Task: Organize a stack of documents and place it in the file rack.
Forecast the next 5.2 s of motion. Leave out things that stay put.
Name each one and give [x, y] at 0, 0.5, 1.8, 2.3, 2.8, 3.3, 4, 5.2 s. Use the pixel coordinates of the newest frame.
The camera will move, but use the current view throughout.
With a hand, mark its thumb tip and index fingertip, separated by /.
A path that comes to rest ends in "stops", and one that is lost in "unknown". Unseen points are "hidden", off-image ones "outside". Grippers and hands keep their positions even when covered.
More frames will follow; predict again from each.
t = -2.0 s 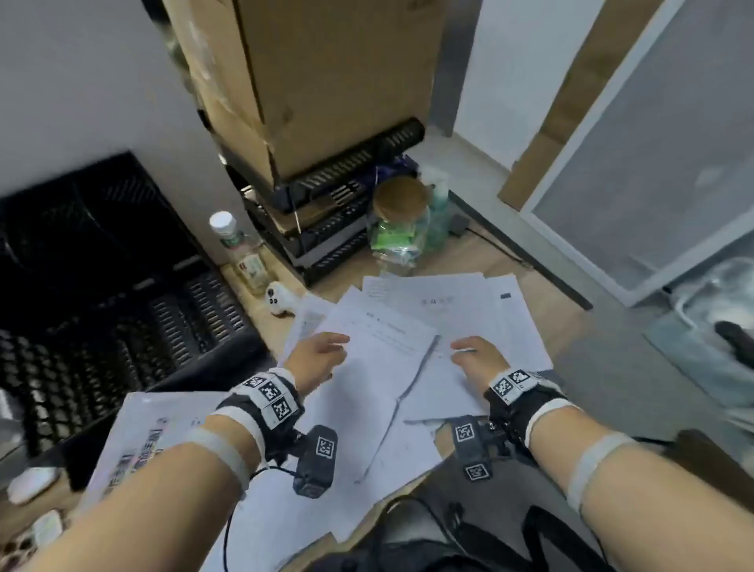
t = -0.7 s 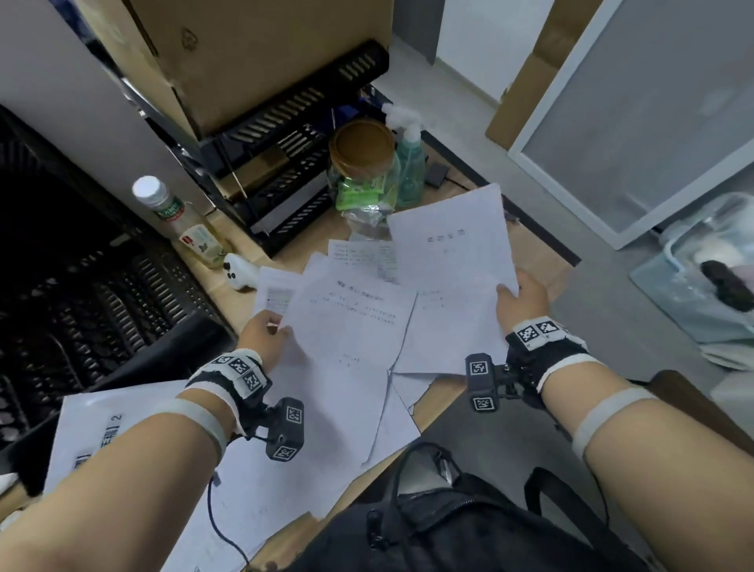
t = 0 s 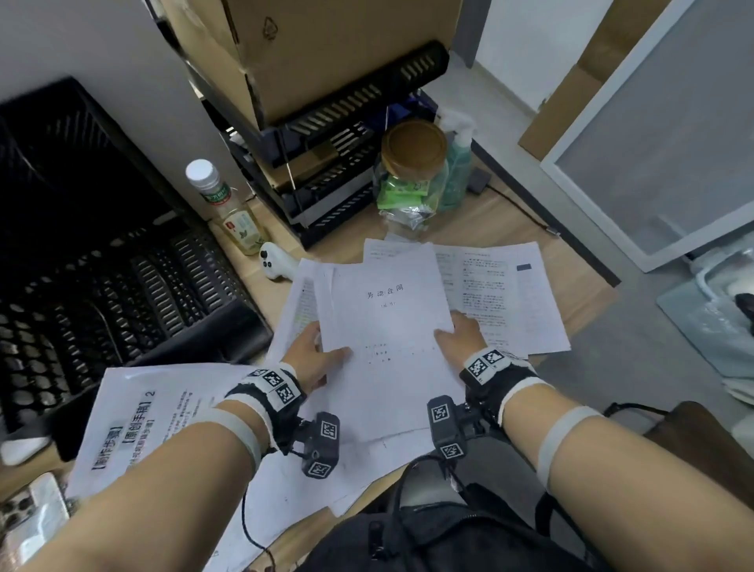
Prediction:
white contract document stack: [386, 342] [328, 341] [346, 402] [291, 380] [223, 315] [230, 324] [255, 330] outside
left hand: [352, 349]/[340, 329] [265, 388]/[274, 359] [245, 424]/[247, 422] [183, 369]/[191, 363] [180, 357]/[178, 337] [183, 351]/[191, 344] [214, 360]/[212, 350] outside
right hand: [438, 332]/[444, 320] [368, 313]/[366, 298] [366, 352]/[347, 332] [320, 325]/[299, 300] [279, 291]/[261, 264] [280, 309]/[271, 288] [298, 321]/[284, 313] outside

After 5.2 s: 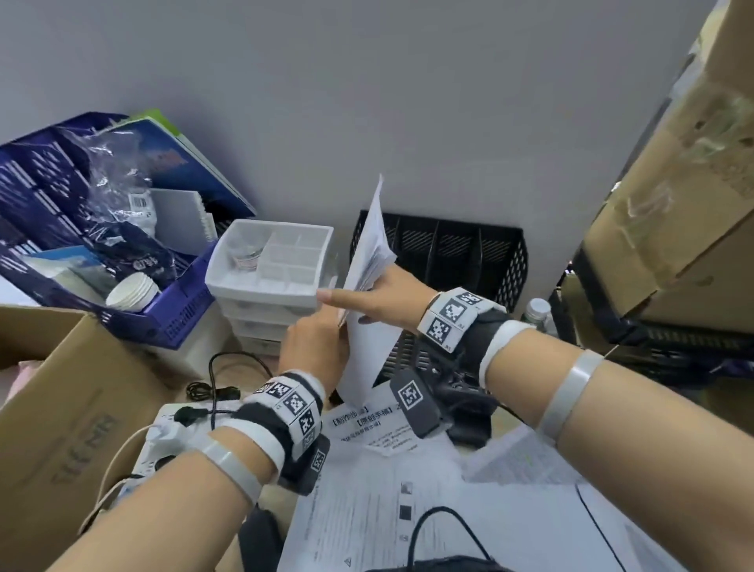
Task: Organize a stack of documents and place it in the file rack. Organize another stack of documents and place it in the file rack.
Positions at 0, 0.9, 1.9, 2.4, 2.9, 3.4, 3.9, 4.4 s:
white contract document stack: [369, 289] [394, 269] [361, 268] [366, 281] [368, 319] stops
illustrated instruction document stack: [371, 519] [371, 519] [371, 519] [371, 519] [371, 519] [380, 526] [374, 517] [392, 458]
left hand: [339, 325]/[343, 306] [376, 374]/[362, 303] [342, 328]/[348, 289] [361, 346]/[368, 329] [324, 384]/[317, 386] [321, 468]/[319, 453] [318, 493]/[296, 475] [358, 407]/[364, 408]
right hand: [320, 297]/[334, 286] [434, 257]/[423, 235] [362, 278]/[364, 251] [369, 315]/[370, 284] [392, 387]/[383, 392] [452, 495]/[441, 464] [435, 500]/[425, 461] [431, 442]/[429, 429]

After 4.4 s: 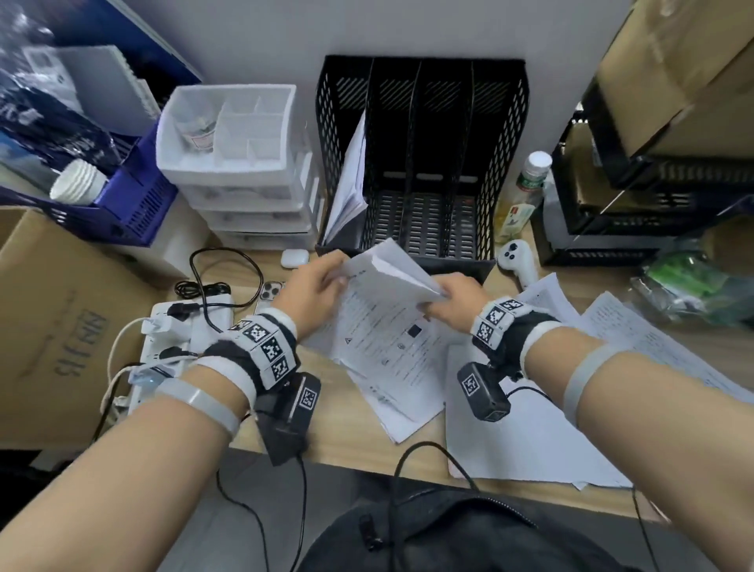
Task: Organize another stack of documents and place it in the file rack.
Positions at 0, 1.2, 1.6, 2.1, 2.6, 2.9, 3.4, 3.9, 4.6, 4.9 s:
illustrated instruction document stack: [386, 330] [710, 431] [719, 417] [705, 474] [669, 449] [592, 432] [606, 416] [601, 411] [584, 384] [601, 386]
left hand: [342, 278]/[349, 278] [539, 342]/[540, 342] [600, 311]/[598, 307] [551, 432]/[534, 416] [477, 351]/[481, 324] [482, 363]/[467, 337] [573, 383]/[546, 337] [556, 357]/[551, 360] [538, 324]/[535, 328] [549, 331]/[558, 330]
right hand: [420, 307]/[419, 296] outside outside/[753, 440] [753, 515]/[753, 512] [722, 489]/[718, 489] [652, 467]/[636, 456] [654, 440]/[642, 427] outside outside outside

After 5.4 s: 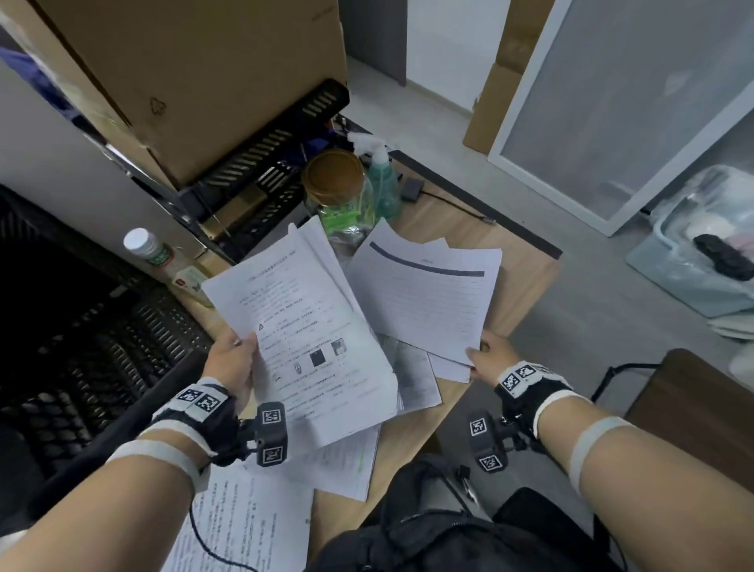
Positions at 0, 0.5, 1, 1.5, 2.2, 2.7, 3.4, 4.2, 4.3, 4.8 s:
illustrated instruction document stack: [306, 342] [342, 373] [371, 355] [346, 353] [285, 314] outside outside outside outside outside
table sheet with dark header bar: [424, 289] [428, 286] [482, 268] [440, 260] [420, 251] stops
highlighted note sheets: [410, 375] [410, 375] [410, 375] [410, 375] [436, 352] [345, 383] stops
left hand: [251, 341]/[256, 329] [284, 366]/[294, 357] [311, 351]/[321, 338] [287, 354]/[298, 340] [210, 327]/[218, 309] outside [47, 485]/outside outside outside outside
right hand: [470, 350]/[459, 331] [457, 348]/[455, 334] [584, 292]/[589, 267] [498, 331]/[496, 303] [371, 287]/[383, 261] [22, 353]/[10, 327] outside outside outside outside

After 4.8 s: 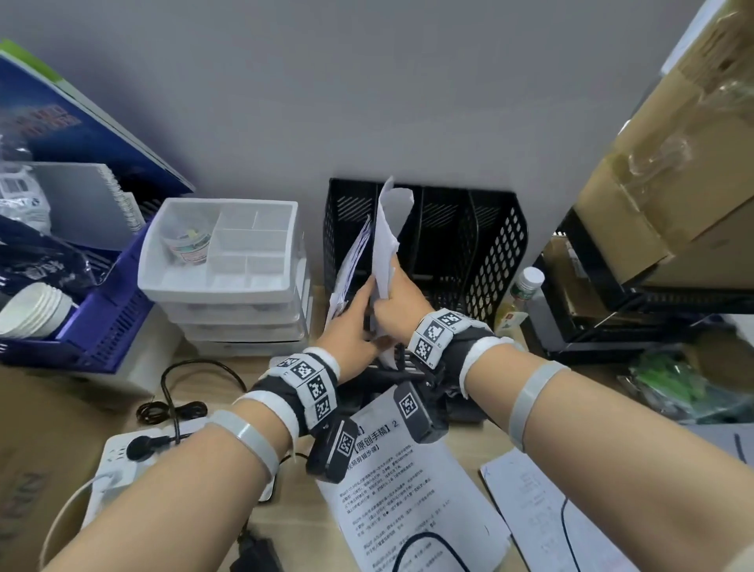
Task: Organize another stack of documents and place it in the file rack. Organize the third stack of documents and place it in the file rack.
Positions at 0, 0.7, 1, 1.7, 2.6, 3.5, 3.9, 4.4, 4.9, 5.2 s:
illustrated instruction document stack: [388, 248] [389, 315] stops
text document stack with bold-heading page: [410, 489] [410, 489] [394, 501] [478, 470] [531, 509] [505, 507] [506, 500] [506, 484] stops
left hand: [393, 339]/[374, 272] [342, 399]/[340, 416] [329, 486]/[302, 479] [451, 465]/[461, 453] [538, 469]/[531, 458] [507, 461]/[502, 457] [519, 463]/[504, 423] [617, 566]/[633, 541] outside/[670, 564] outside
right hand: [378, 301]/[377, 235] [399, 376]/[402, 378] [450, 476]/[452, 439] [565, 475]/[556, 463] [637, 557]/[659, 548] outside outside outside outside outside

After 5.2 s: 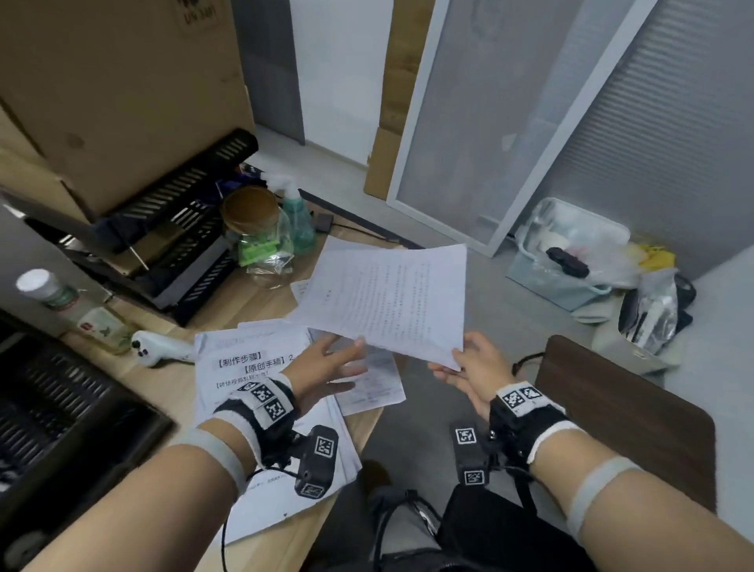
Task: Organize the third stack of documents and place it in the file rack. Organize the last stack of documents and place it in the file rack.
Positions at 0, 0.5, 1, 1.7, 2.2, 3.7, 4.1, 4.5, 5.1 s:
text document stack with bold-heading page: [269, 419] [269, 419] [290, 419] [308, 387] [259, 351] outside outside outside outside
left hand: [365, 341]/[360, 339] [267, 405]/[278, 396] [230, 428]/[213, 420] [243, 393]/[251, 375] [194, 345]/[185, 334] [50, 457]/outside [44, 444]/outside [15, 443]/outside outside
right hand: [456, 353]/[451, 342] [351, 363]/[356, 353] [380, 371]/[375, 370] [334, 353]/[339, 327] [287, 310]/[277, 294] outside outside outside outside

